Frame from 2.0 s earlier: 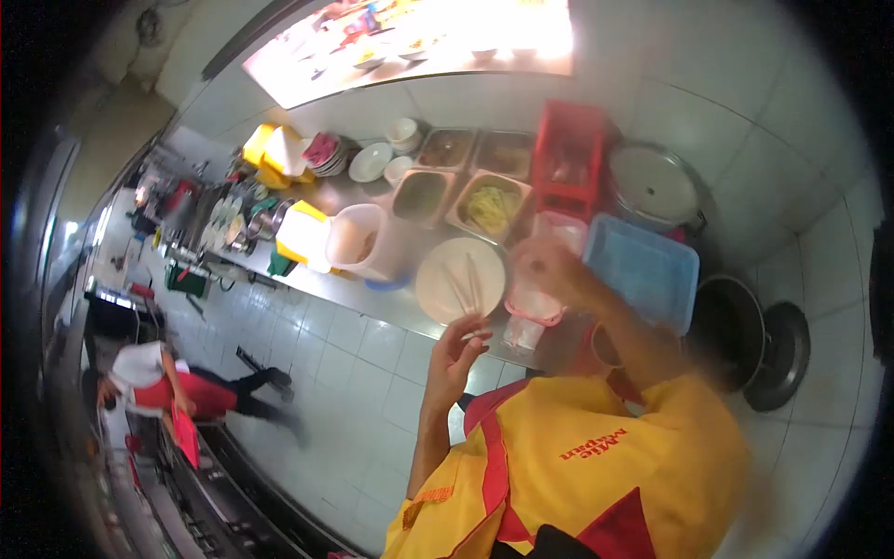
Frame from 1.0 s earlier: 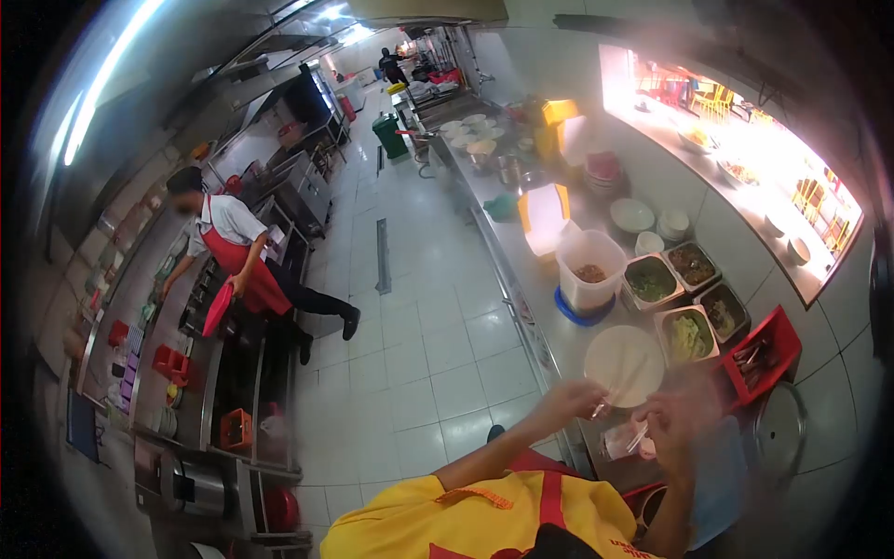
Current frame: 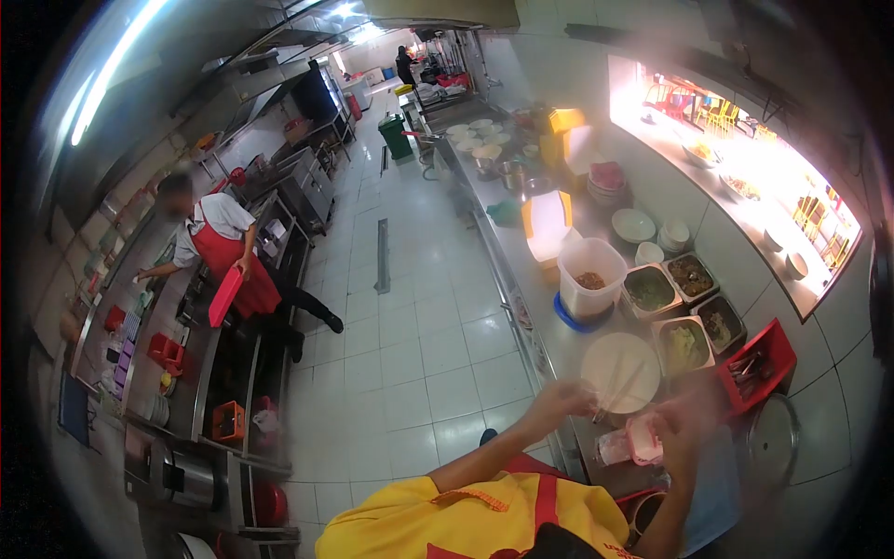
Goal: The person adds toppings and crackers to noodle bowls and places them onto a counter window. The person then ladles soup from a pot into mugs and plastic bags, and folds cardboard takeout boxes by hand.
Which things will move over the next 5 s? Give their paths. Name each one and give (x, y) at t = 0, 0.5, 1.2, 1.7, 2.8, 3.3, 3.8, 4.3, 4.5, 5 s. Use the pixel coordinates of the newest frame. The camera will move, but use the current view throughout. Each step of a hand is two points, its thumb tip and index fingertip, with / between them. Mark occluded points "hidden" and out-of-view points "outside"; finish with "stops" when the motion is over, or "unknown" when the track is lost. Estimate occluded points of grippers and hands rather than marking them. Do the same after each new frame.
small clear plastic bag: (643, 435) (614, 425) (618, 425) (616, 422) (613, 419) (619, 420) (606, 415) (603, 410) (607, 413) (599, 411)
left hand: (592, 390)/(587, 400) (611, 422)/(613, 426) (607, 420)/(614, 426) (609, 418)/(613, 423) (605, 416)/(612, 425) (612, 429)/(610, 437) (606, 419)/(598, 427) (599, 418)/(587, 410) (603, 423)/(591, 413) (591, 409)/(578, 412)
right hand: (657, 418)/(661, 411) (603, 439)/(616, 431) (627, 419)/(630, 421) (616, 428)/(626, 428) (617, 421)/(627, 416) (620, 427)/(628, 416) (620, 413)/(628, 407) (615, 407)/(620, 400) (620, 405)/(626, 400) (595, 425)/(604, 402)

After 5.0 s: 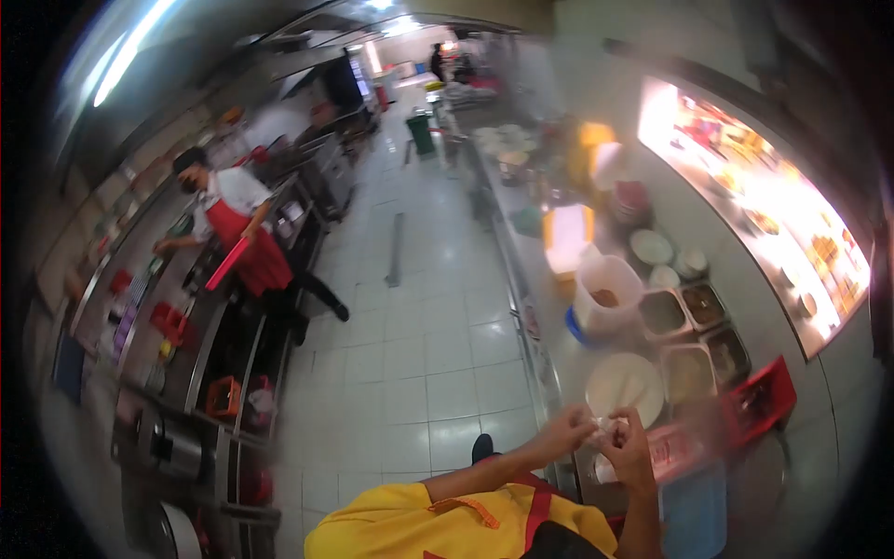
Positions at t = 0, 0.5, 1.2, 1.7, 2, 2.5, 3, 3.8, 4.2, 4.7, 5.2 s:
small clear plastic bag: (603, 429) (598, 423) (552, 405) (526, 422) (545, 425) (531, 432) (531, 420) (511, 358) (546, 356) (611, 432) (649, 546)
left hand: (595, 426)/(582, 428) (592, 440)/(585, 430) (554, 407)/(548, 399) (531, 408)/(528, 404) (548, 429)/(542, 425) (535, 441)/(531, 427) (534, 427)/(531, 414) (511, 369)/(508, 360) (548, 358)/(545, 351) (614, 430)/(611, 425) (653, 547)/(651, 543)
right hand: (598, 442)/(609, 421) (605, 414)/(605, 403) (577, 426)/(571, 411) (525, 446)/(520, 412) (528, 460)/(526, 428) (529, 466)/(529, 445) (520, 457)/(534, 436) (496, 383)/(510, 357) (643, 418)/(670, 413) outside outside

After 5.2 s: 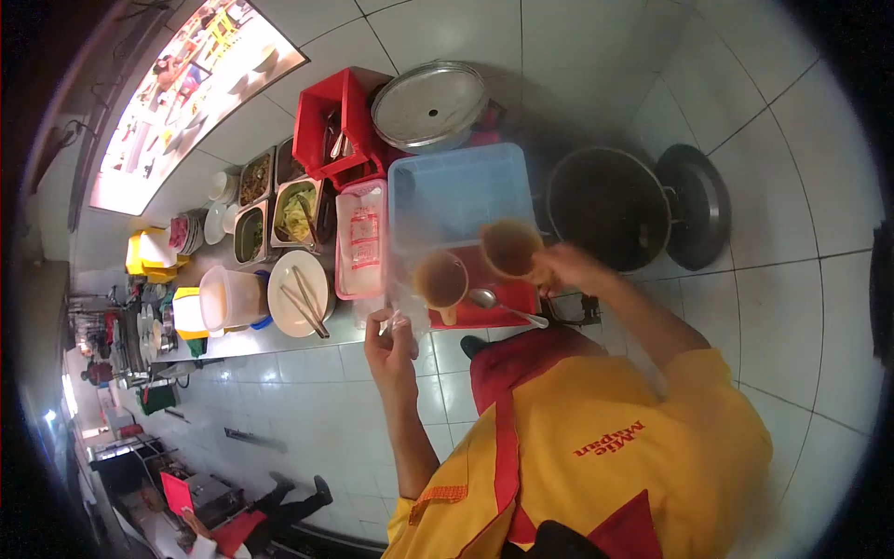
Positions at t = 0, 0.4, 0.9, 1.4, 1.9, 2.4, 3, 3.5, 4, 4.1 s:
small clear plastic bag: (398, 320) (466, 295) (499, 286) (591, 221) (623, 210) (624, 209) (626, 208) (623, 222) stops
yellow plastic mug: (511, 249) (598, 195) (619, 202) (640, 210) (678, 198) (671, 197) (670, 198) (666, 203) (668, 217) (665, 217)
left hand: (398, 316)/(396, 317) (460, 304)/(456, 302) (512, 285)/(500, 281) (587, 214)/(586, 217) (622, 194)/(621, 203) (626, 194)/(620, 200) (627, 192)/(622, 198) (620, 197)/(619, 202) (618, 209)/(608, 211) (618, 211)/(608, 211)
right hand: (535, 257)/(535, 274) (615, 203)/(618, 194) (600, 228)/(604, 224) (666, 216)/(660, 215) (709, 196)/(709, 203) (695, 198)/(700, 198) (690, 196)/(698, 198) (686, 199)/(694, 202) (696, 219)/(691, 227) (693, 220)/(687, 229)

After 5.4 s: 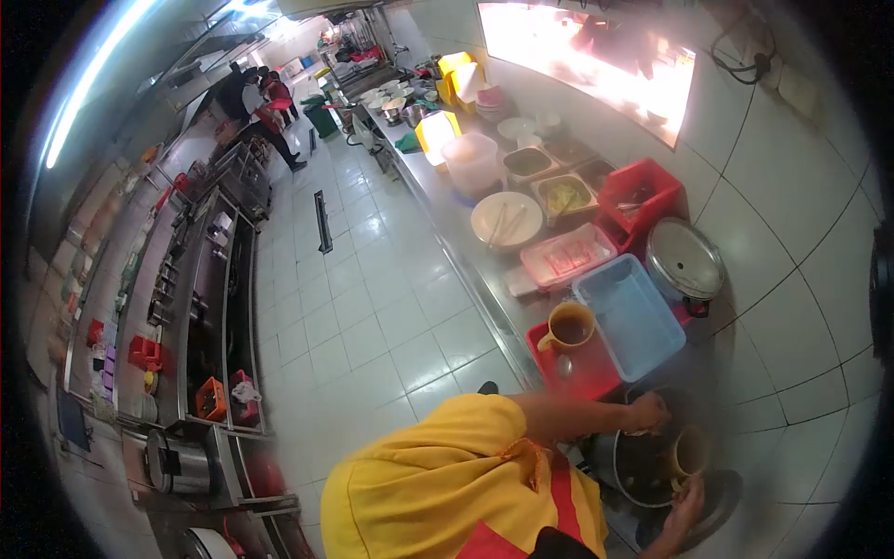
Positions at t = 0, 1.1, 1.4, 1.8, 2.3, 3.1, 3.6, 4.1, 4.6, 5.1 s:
small clear plastic bag: (643, 426) (647, 455) (648, 455) (657, 455) (653, 455) (655, 447) (649, 449) stops
yellow plastic mug: (689, 453) (695, 446) (701, 445) (701, 447) (695, 445) (699, 457) (683, 469) (685, 469) (688, 469) (679, 468)
left hand: (669, 416)/(661, 421) (668, 449)/(664, 450) (667, 446)/(663, 447) (671, 449)/(667, 448) (673, 450)/(667, 452) (675, 438)/(674, 443) (673, 437)/(670, 440) (675, 444)/(670, 446) (678, 444)/(674, 447) (667, 456)/(668, 448)
right hand: (698, 477)/(692, 476) (661, 465)/(671, 457) (666, 463)/(674, 467) (669, 464)/(675, 464) (667, 460)/(674, 455) (688, 482)/(685, 478) (685, 491)/(686, 499) (688, 486)/(693, 493) stops

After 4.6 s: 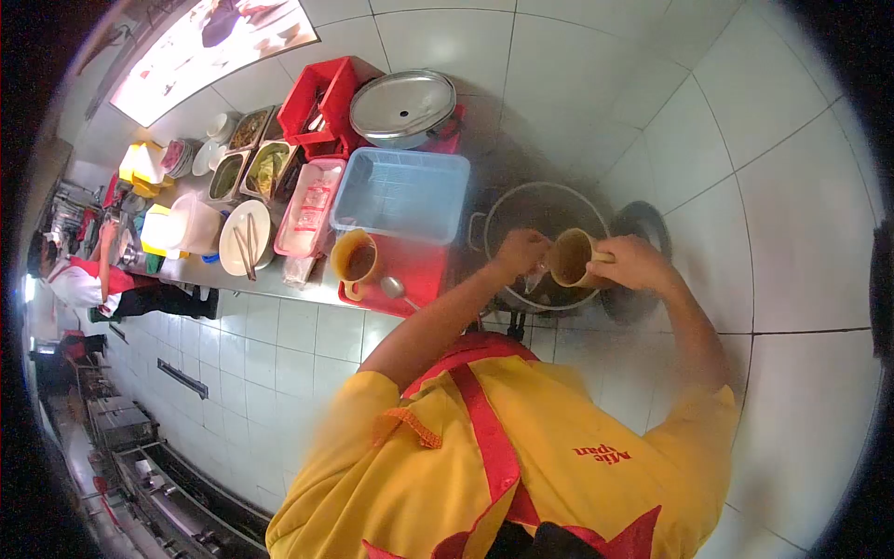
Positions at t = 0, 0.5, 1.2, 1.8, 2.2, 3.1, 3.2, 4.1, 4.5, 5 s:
small clear plastic bag: (535, 273) (540, 268) (527, 262) (500, 217) (350, 301) (192, 370) (184, 366) (141, 281) (133, 243) (124, 237)
yellow plastic mug: (574, 259) (568, 264) (570, 251) (583, 237) (446, 233) (413, 257) stops
left hand: (548, 243)/(548, 248) (555, 256)/(549, 249) (542, 237)/(544, 238) (490, 191)/(499, 196) (332, 283)/(340, 286) (185, 359)/(190, 359) (176, 358)/(182, 357) (137, 282)/(141, 283) (132, 237)/(136, 236) (131, 248)/(133, 233)
right hand: (592, 268)/(606, 261) (592, 264)/(608, 260) (597, 258)/(608, 268) (605, 251)/(600, 266) (473, 244)/(481, 260) (216, 293)/(224, 271) (189, 345)/(186, 312) (141, 280)/(140, 274) (131, 242)/(134, 240) (117, 236)/(119, 236)

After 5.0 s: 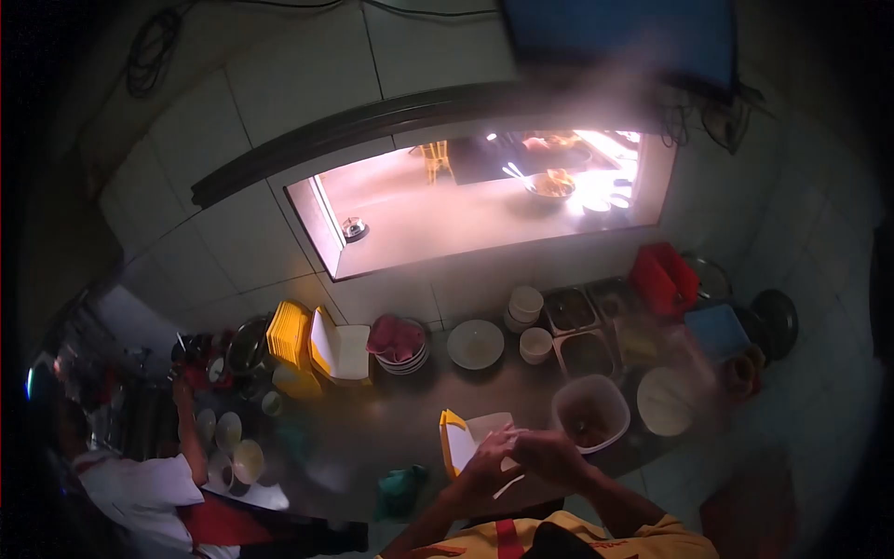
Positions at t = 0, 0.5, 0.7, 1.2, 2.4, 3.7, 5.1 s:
small clear plastic bag: (511, 456) (490, 460) (494, 468) (510, 468) (525, 464) hidden hidden
yellow and white cardboard takeout box: (472, 440) (472, 440) (472, 440) (472, 440) (472, 440) (470, 457) (459, 475)
yellow and white cardboard takeout box: (341, 348) (341, 348) (341, 348) (341, 348) (341, 348) (341, 348) (366, 431)
left hand: (526, 472)/(528, 445) (498, 473)/(505, 465) (501, 478)/(504, 457) (527, 480)/(514, 447) (538, 475)/(532, 462) (453, 450)/(443, 445) (361, 432)/(342, 422)
right hand: (513, 454)/(522, 454) (490, 463)/(497, 449) (495, 464)/(500, 459) (510, 459)/(524, 462) (534, 460)/(549, 462) (556, 446)/(560, 452) (545, 448)/(552, 454)

